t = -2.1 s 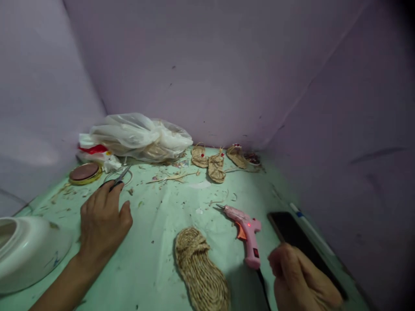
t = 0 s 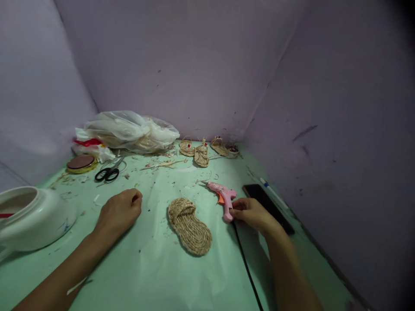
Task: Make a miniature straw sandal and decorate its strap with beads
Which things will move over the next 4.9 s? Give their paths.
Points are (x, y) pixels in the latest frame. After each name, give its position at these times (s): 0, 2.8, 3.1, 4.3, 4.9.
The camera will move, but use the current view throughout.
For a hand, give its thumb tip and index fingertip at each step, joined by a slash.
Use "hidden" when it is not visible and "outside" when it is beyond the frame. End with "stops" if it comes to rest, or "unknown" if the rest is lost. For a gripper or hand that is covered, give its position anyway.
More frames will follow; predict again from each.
pink hot glue gun: (224, 196) (240, 166) stops
miniature straw sandal with wide strap: (189, 227) (194, 225) (199, 216) stops
clear plastic cup of beads: hidden (224, 172) (239, 165) (147, 198) (150, 201)
left hand: (139, 199)/(140, 203) (183, 213)/(186, 202) (187, 196)/(183, 182) (160, 212)/(140, 184) (159, 213)/(143, 188)
right hand: (231, 212)/(230, 212) (235, 161)/(233, 159) (241, 160)/(237, 157) (232, 196)/(229, 194) (239, 201)/(234, 191)

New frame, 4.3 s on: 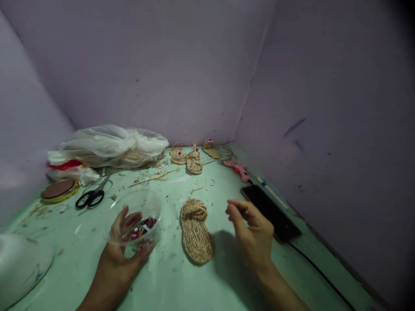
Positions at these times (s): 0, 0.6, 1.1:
left hand: (151, 240)/(127, 209) (151, 242)/(129, 214) (146, 232)/(124, 211)
right hand: (230, 209)/(227, 207) (239, 213)/(232, 203) (240, 204)/(219, 213)

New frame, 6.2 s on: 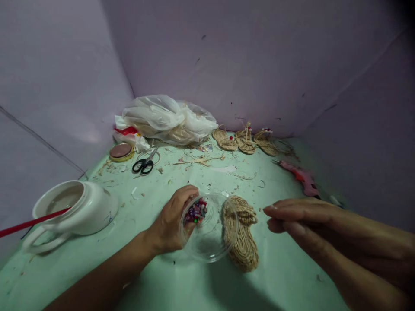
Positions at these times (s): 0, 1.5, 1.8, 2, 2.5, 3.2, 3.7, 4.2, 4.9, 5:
clear plastic cup of beads: (205, 223) (210, 215) (208, 209) (203, 201) (191, 190) (180, 183) (192, 189) stops
handful of colorful beads: hidden hidden (198, 210) (199, 196) (211, 183) (227, 188) (239, 227) (238, 234) (235, 250) (235, 250)
left hand: (196, 222)/(199, 193) (196, 221)/(200, 191) (192, 214)/(196, 186) (192, 205)/(191, 180) (194, 202)/(186, 175) (172, 199)/(170, 164) (226, 227)/(246, 229) (225, 229)/(236, 236) (231, 240)/(243, 242) (231, 238)/(239, 241)

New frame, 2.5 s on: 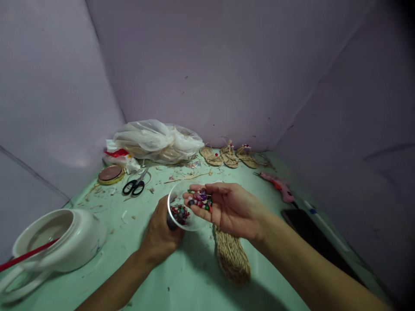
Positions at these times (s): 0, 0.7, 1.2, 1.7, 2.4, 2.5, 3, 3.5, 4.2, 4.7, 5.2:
clear plastic cup of beads: (184, 208) (172, 202) (186, 209) stops
handful of colorful beads: (200, 200) (215, 203) (229, 239) (229, 246) (227, 263) (227, 263) (220, 257) (221, 252) (241, 257) (239, 255) (236, 257)
left hand: (186, 219)/(177, 193) (164, 219)/(162, 184) (215, 239)/(233, 238) (215, 241)/(225, 247) (223, 253)/(234, 254) (222, 251)/(230, 253) (172, 188)/(173, 181) (211, 244)/(217, 252) (235, 258)/(249, 263) (229, 261)/(237, 268) (219, 251)/(228, 259)
right hand: (203, 190)/(193, 186) (219, 191)/(205, 186) (239, 222)/(222, 219) (241, 225)/(222, 222) (233, 228)/(231, 246) (233, 229)/(233, 248) (233, 230)/(212, 235) (237, 227)/(217, 229) (241, 226)/(227, 219) (240, 226)/(221, 219) (241, 226)/(218, 219)

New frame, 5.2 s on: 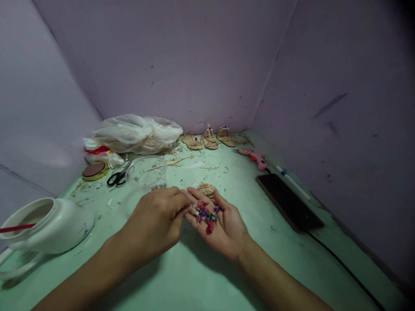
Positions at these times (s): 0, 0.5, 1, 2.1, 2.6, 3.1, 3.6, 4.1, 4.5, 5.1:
handful of colorful beads: (206, 215) (209, 219) (209, 219) (202, 217) (209, 217) (210, 213) (208, 221) (202, 221) (198, 221) (196, 221)
left hand: (183, 207)/(192, 214) (197, 218)/(205, 225) (199, 223)/(208, 229) (143, 167)/(145, 164) (198, 216)/(210, 221) (201, 238)/(216, 229) (201, 212)/(210, 216) (203, 219)/(211, 222) (186, 189)/(194, 188) (144, 166)/(147, 165)
right hand: (210, 191)/(189, 188) (208, 192)/(187, 190) (208, 194)/(187, 192) (208, 194)/(185, 194) (208, 192)/(190, 192) (205, 194)/(193, 198) (204, 196)/(203, 199) (202, 195)/(192, 205) (202, 199)/(186, 199) (202, 199)/(179, 202)

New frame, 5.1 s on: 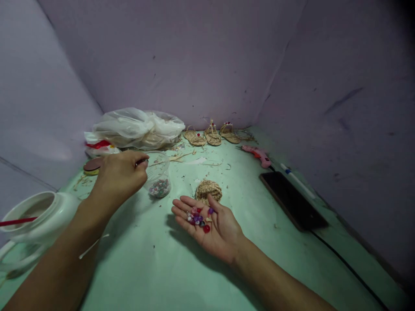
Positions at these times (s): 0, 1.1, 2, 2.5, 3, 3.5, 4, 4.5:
handful of colorful beads: (199, 218) (207, 214) (210, 215) (217, 189) (222, 171) stops
left hand: (145, 161)/(149, 160) (204, 212)/(210, 220) (207, 218)/(218, 220) (190, 199)/(190, 202) (192, 202)/(192, 206) (193, 203)/(192, 208) (192, 202)/(192, 208) (194, 204)/(192, 216)
right hand: (205, 196)/(182, 198) (204, 195)/(190, 201) (212, 188)/(190, 190) (225, 164)/(224, 163) (227, 164)/(219, 159) (278, 169)/(263, 161) (276, 165)/(265, 163) (194, 213)/(186, 206)

